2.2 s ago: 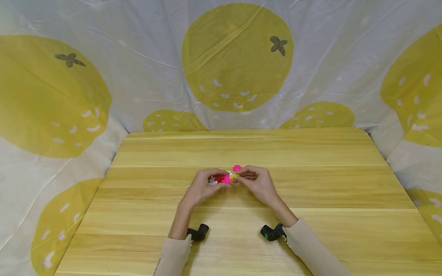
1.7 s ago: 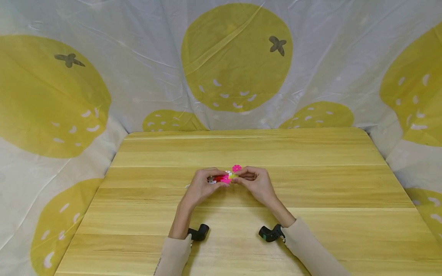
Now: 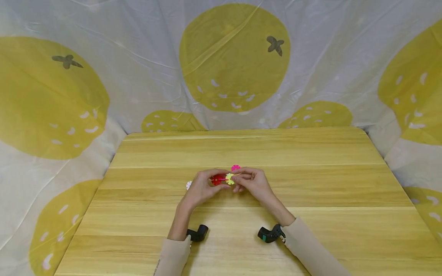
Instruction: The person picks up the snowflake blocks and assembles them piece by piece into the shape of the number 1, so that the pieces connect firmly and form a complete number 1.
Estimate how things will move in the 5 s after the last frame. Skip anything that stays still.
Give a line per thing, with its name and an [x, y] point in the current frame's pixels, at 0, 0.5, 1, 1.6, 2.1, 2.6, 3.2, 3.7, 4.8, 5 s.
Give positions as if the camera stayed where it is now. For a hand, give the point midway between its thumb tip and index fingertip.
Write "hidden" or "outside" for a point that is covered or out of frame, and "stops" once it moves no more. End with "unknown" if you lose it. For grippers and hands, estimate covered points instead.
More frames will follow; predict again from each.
multicolored snowflake block chain: [215, 180] [210, 180] [203, 179] [203, 180] [205, 181] [206, 181] [206, 181] [206, 181] [210, 182] [212, 181]
yellow snowflake block: [229, 179] [226, 177] [218, 177] [218, 178] [222, 178] stops
white snowflake block: [226, 174] [227, 174] [227, 174] [229, 183] [231, 177] stops
left hand: [225, 181] [222, 180] [215, 178] [215, 180] [217, 180] [219, 181] [220, 182] [220, 182] [223, 182] [225, 181]

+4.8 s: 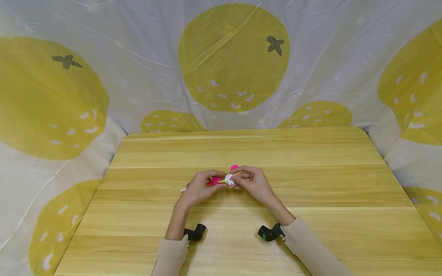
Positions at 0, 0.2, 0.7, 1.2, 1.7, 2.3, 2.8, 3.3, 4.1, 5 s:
pink snowflake block: [234, 167] [234, 167] [234, 167] [234, 167] [235, 169] [236, 176] [235, 176] [233, 177] stops
right hand: [226, 177] [227, 175] [228, 174] [238, 168] [230, 169] [231, 175] [232, 174] [230, 176] stops

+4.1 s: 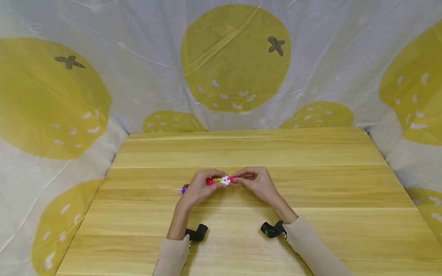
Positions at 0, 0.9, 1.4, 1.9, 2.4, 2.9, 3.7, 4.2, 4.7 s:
multicolored snowflake block chain: [209, 182] [208, 181] [206, 180] [206, 181] [214, 185] [214, 187] [215, 183] [229, 175] [233, 179]
yellow snowflake block: [218, 180] [217, 181] [220, 180] [220, 178] [222, 179] [222, 180] [226, 174] [235, 163] [234, 166]
white snowflake block: [225, 180] [224, 180] [226, 178] [227, 176] [227, 175] [228, 175] [233, 170] [239, 156] [235, 160]
pink snowflake block: [232, 179] [231, 179] [233, 176] [232, 172] [233, 170] [234, 169] [239, 165] [242, 149] [235, 154]
left hand: [223, 182] [222, 182] [218, 178] [217, 177] [218, 177] [211, 181] [205, 188] [220, 179] [224, 180]
right hand: [229, 179] [229, 178] [232, 175] [231, 176] [227, 177] [227, 177] [232, 171] [238, 155] [233, 158]

